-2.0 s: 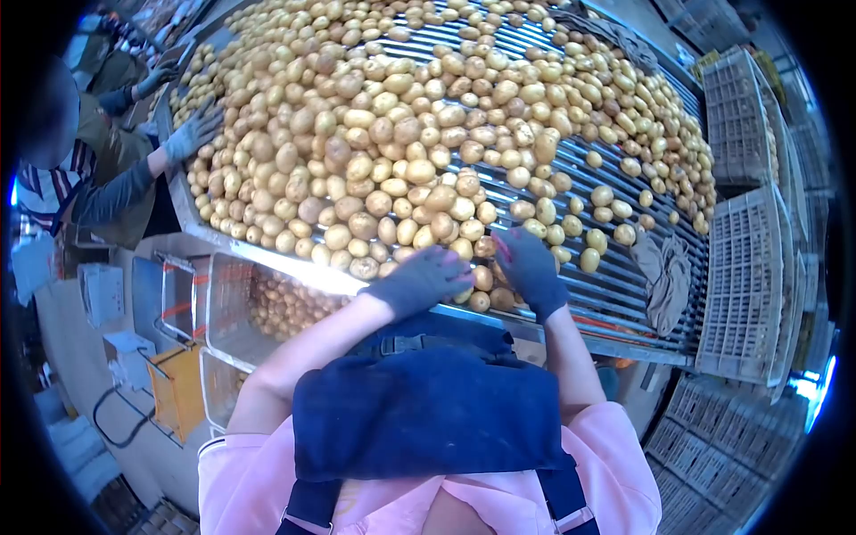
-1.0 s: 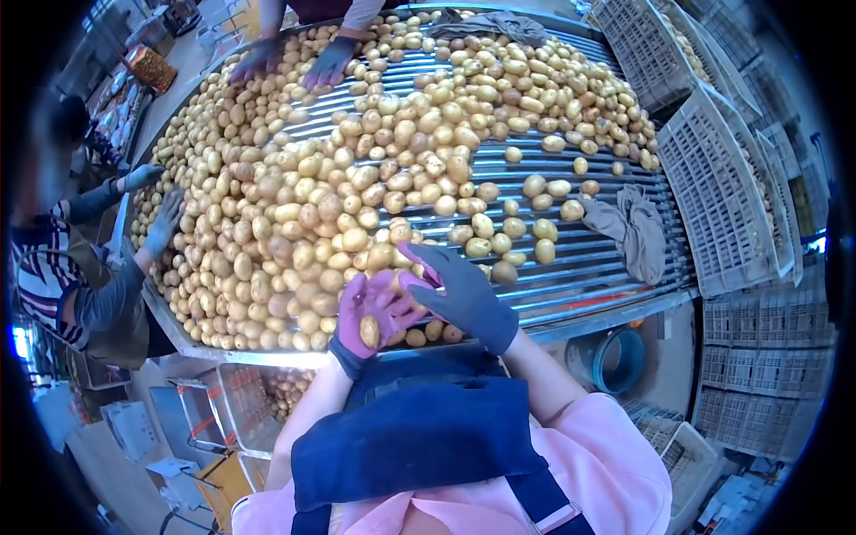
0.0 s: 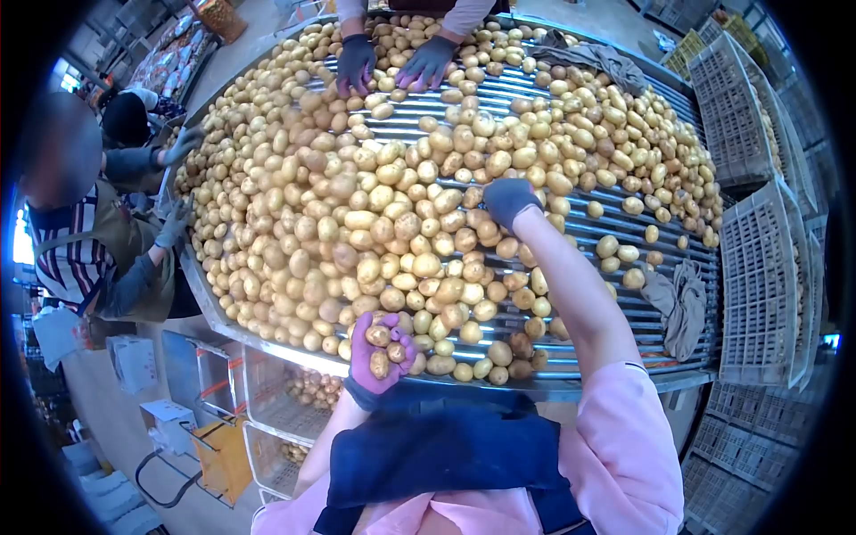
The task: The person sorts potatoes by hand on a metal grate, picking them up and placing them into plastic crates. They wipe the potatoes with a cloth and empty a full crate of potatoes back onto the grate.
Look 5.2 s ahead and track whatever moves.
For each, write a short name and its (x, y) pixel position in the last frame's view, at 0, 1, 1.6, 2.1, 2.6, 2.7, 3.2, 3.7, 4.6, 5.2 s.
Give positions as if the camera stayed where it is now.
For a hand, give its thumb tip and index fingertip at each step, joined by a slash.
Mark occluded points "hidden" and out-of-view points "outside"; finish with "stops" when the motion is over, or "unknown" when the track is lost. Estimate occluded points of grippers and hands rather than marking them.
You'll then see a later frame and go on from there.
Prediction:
handful of blemished potatoes: (384, 350) (366, 323) (379, 323) (389, 314) (387, 323) (375, 325) (317, 364) (305, 375) (283, 394) hidden
pair of yellow potatoes: hidden hidden hidden hidden (466, 258) (469, 262) (472, 262) (379, 333) hidden hidden
left hand: (365, 314)/(393, 320) (351, 293)/(369, 299) (366, 293)/(383, 300) (368, 284)/(390, 287) (366, 291)/(388, 291) (351, 301)/(377, 294) (289, 354)/(304, 341) (296, 367)/(310, 349) (259, 387)/(259, 369) (264, 338)/(262, 321)
right hand: (497, 208)/(498, 207) (505, 240)/(497, 233) (494, 194)/(491, 182) (495, 255)/(493, 237) (465, 265)/(461, 247) (467, 268)/(465, 251) (463, 271)/(468, 253) (382, 349)/(377, 321) (387, 344)/(372, 332) (600, 284)/(609, 264)

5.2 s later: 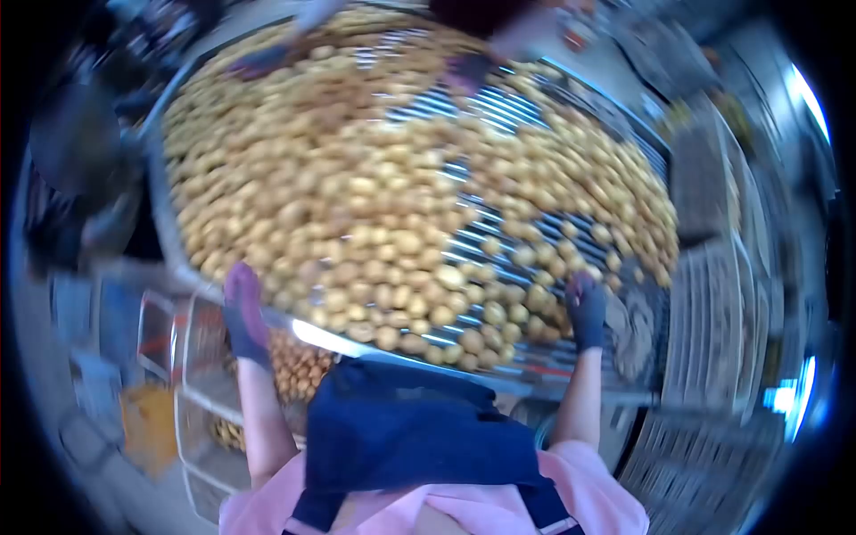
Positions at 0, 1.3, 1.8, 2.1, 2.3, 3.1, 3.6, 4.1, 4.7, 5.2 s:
gray cloth: (633, 329) (468, 141) (500, 180) (423, 147) (422, 222) (457, 243) (475, 197) (507, 271) (609, 320) (609, 320)
left hand: (236, 285)/(236, 267) (326, 146)/(311, 124) (404, 158)/(392, 139) (370, 172)/(365, 155) (336, 263)/(324, 232) (341, 225)/(325, 197) (375, 231)/(365, 194) (362, 248)/(356, 219) (403, 190)/(402, 179) (400, 268)/(392, 241)
right hand: (567, 291)/(577, 275) (435, 131)/(437, 124) (499, 138)/(518, 121) (409, 198)/(413, 169) (480, 221)/(476, 195) (516, 251)/(525, 233) (498, 161)/(506, 155) (576, 276)/(582, 252) (517, 268)/(537, 246) (463, 256)/(484, 230)

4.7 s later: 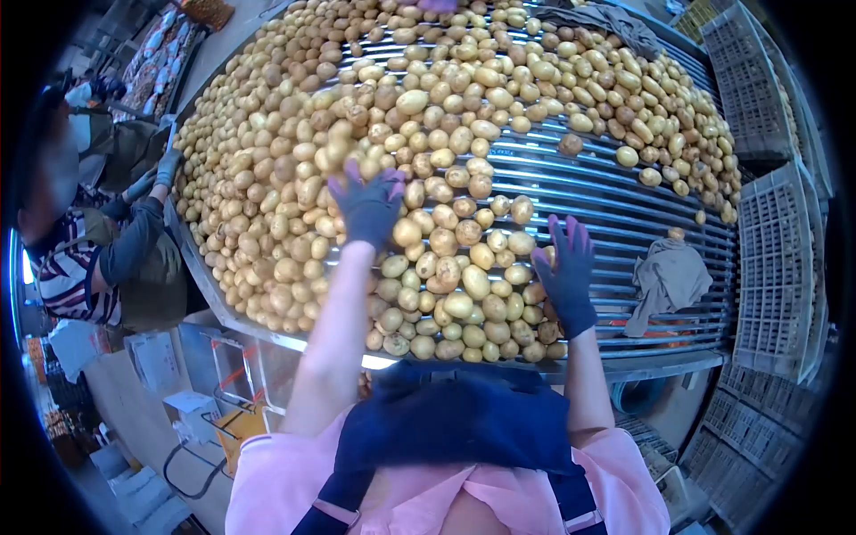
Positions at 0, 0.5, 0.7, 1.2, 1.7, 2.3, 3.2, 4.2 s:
handful of small potatoes: hidden hidden hidden hidden hidden (400, 265) (389, 234) (409, 234)
left hand: (402, 192)/(399, 178) (417, 282)/(402, 256) (395, 278)/(390, 263) (416, 173)/(413, 166) (426, 214)/(428, 199) (393, 228)/(417, 229) (371, 212)/(379, 223) (393, 209)/(412, 199)
right hand: (551, 251)/(570, 221) (485, 250)/(503, 214) (484, 237)/(487, 203) (548, 215)/(550, 190) (464, 124)/(458, 114) (429, 207)/(428, 182) (478, 116)/(480, 107) (551, 111)/(560, 108)

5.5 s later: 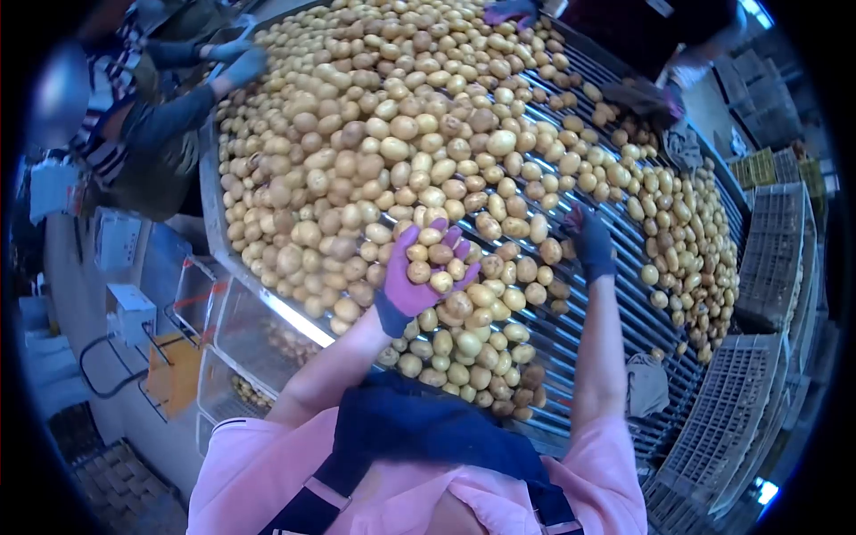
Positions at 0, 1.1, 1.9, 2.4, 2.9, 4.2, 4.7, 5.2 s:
small yellow potato: hidden hidden (361, 316) (332, 374) hidden hidden hidden hidden
round yellow potato: hidden hidden hidden hidden hidden (418, 344) (397, 358) (352, 384)
left hand: (410, 228)/(440, 219) (275, 305)/(270, 283) (371, 321)/(373, 301) (316, 361)/(335, 350) (266, 346)/(270, 330) (429, 327)/(439, 315) (404, 339)/(415, 317) (345, 365)/(364, 329)
right hand: (564, 221)/(569, 201) (558, 380)/(573, 359) (509, 271)/(507, 262) (392, 409)/(386, 380) (511, 329)/(511, 311) (476, 222)/(470, 208) (480, 236)/(475, 218) (401, 352)/(415, 317)

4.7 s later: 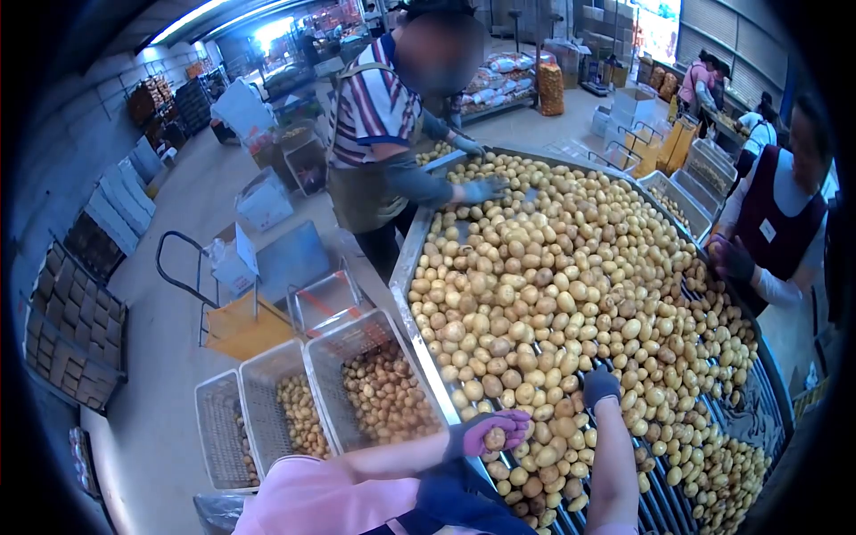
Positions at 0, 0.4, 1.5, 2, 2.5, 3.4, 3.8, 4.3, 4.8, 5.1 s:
gray cloth: hidden hidden outside outside outside (646, 411) (737, 494) (683, 530) (712, 442) (678, 428)
round yellow potato: (495, 437) (463, 431) hidden hidden hidden hidden hidden hidden hidden hidden
left hand: (513, 425)/(526, 416) (476, 412)/(502, 398) (531, 510)/(550, 501) (539, 503)/(548, 490) (522, 469)/(527, 442) (529, 468)/(535, 443) (520, 469)/(529, 443) (528, 465)/(530, 441) (523, 465)/(527, 441) (519, 464)/(525, 444)
right hand: (587, 391)/(589, 378) (521, 423)/(547, 402) outside unknown

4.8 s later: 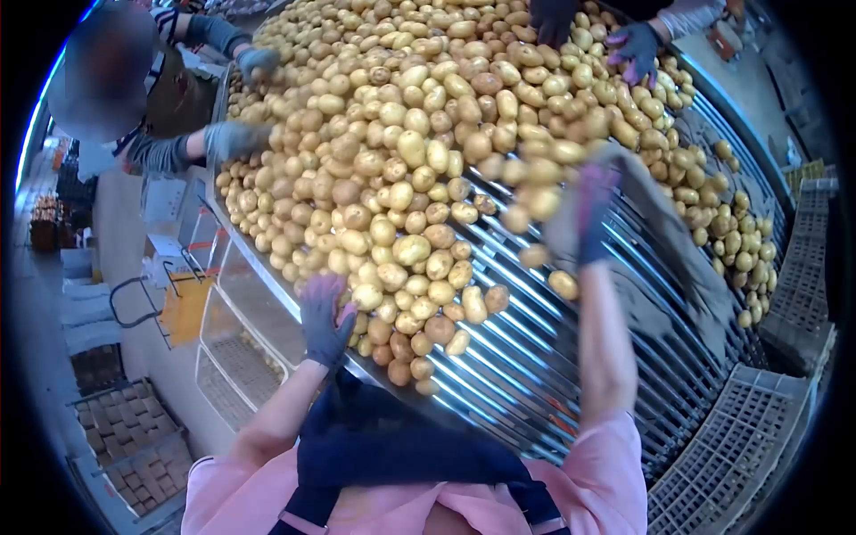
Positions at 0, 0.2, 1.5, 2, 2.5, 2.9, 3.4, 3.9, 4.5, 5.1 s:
gray cloth: (642, 221) (527, 198) (432, 70) (437, 132) (600, 203) (592, 283) (594, 279) (500, 301) (558, 351) (558, 351)
yellow potato: hidden hidden hidden hidden hidden (383, 74) (180, 301) hidden hidden hidden
left hand: (353, 309)/(339, 280) (352, 309)/(340, 285) (319, 228)/(312, 195) (349, 224)/(342, 178) (334, 76)/(340, 68) (375, 86)/(389, 66) (190, 298)/(177, 288) (373, 326)/(363, 287) (318, 148)/(307, 134) (324, 173)/(324, 156)
right hand: (585, 176)/(609, 169) (438, 163)/(465, 148) (373, 83)/(394, 86) (358, 168)/(382, 152) (692, 319)/(740, 314) (582, 324)/(610, 321) (585, 295)/(615, 297) (577, 348)/(576, 316) (477, 306)/(485, 284) (419, 301)/(422, 293)

